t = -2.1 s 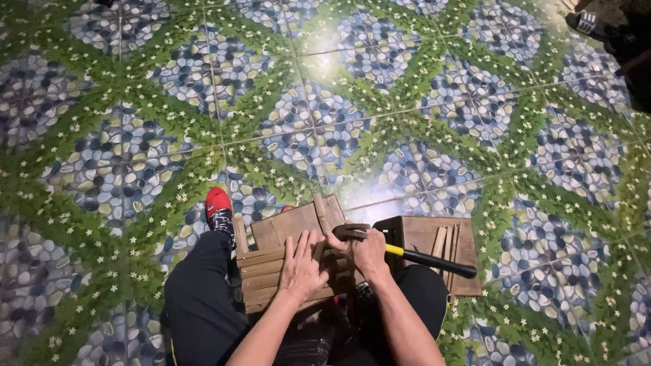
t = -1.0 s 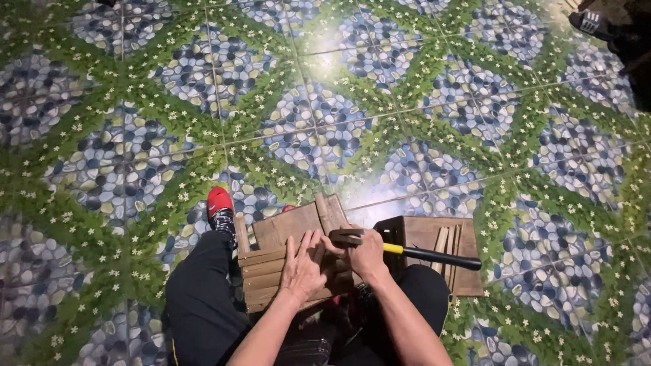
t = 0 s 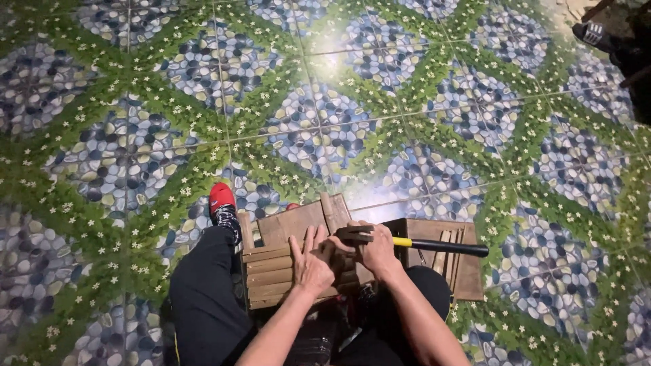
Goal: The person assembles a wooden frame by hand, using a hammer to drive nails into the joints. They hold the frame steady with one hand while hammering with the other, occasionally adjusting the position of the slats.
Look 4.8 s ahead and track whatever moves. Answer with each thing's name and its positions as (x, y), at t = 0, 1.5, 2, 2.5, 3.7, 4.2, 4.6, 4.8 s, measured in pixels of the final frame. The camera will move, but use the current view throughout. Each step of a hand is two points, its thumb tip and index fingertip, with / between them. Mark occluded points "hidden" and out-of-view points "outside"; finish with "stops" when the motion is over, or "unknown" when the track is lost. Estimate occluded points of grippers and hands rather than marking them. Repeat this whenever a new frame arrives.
left hand: (334, 259)/(330, 240) (337, 241)/(336, 245) (330, 242)/(336, 246) (328, 243)/(335, 239) (332, 247)/(326, 237) stops
right hand: (351, 230)/(350, 235) (333, 244)/(355, 237) (338, 243)/(351, 239) (344, 242)/(351, 241) (350, 233)/(350, 239) (345, 236)/(352, 239) stops

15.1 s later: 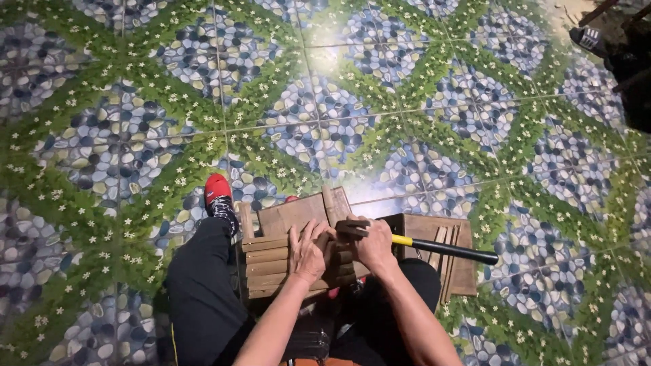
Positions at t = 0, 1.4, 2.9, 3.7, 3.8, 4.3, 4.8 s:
left hand: (333, 242)/(329, 235) (329, 251)/(325, 241) stops
right hand: (349, 228)/(349, 231) (342, 232)/(346, 244) (333, 230)/(342, 239) (333, 233)/(338, 243) (331, 235)/(337, 246) (337, 231)/(341, 241) (334, 234)/(338, 248)

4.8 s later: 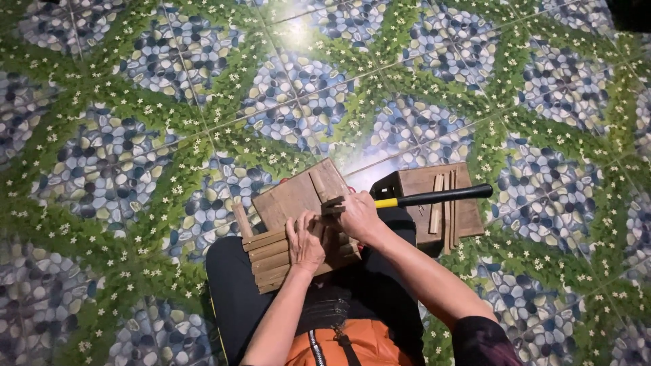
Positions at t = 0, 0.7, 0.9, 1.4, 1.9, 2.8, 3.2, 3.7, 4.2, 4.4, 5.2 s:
claw hammer with yellow and black handle: (400, 201) (399, 201) (402, 202) (399, 200) (399, 202) (397, 202) (395, 202) (398, 203) (398, 202) (396, 202) (424, 236)
right hand: (330, 209)/(337, 221) (330, 209)/(336, 220) (332, 207)/(337, 220) (329, 209)/(336, 219) (330, 209)/(336, 219) (332, 210)/(336, 219) (328, 207)/(332, 217) (333, 208)/(338, 217) (329, 208)/(333, 216) (326, 208)/(332, 217) (349, 220)/(374, 221)

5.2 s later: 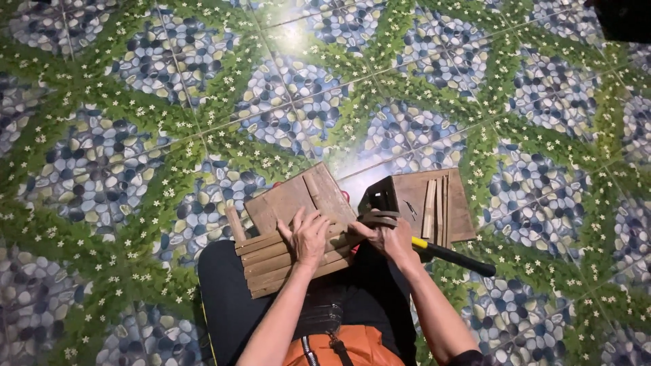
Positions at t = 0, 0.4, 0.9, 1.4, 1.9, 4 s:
claw hammer with yellow and black handle: (422, 244) (416, 246) (396, 238) (396, 242) (403, 246) (404, 233)
left hand: (330, 220)/(329, 220) (331, 220)/(328, 221) (328, 219)/(327, 223) (331, 219)/(327, 222) (223, 249)/(228, 244) (308, 223)/(306, 216)
right hand: (348, 226)/(372, 227) (347, 228)/(368, 235) (330, 226)/(342, 224) (328, 222)/(340, 225) (335, 222)/(348, 219) (343, 212)/(346, 214)

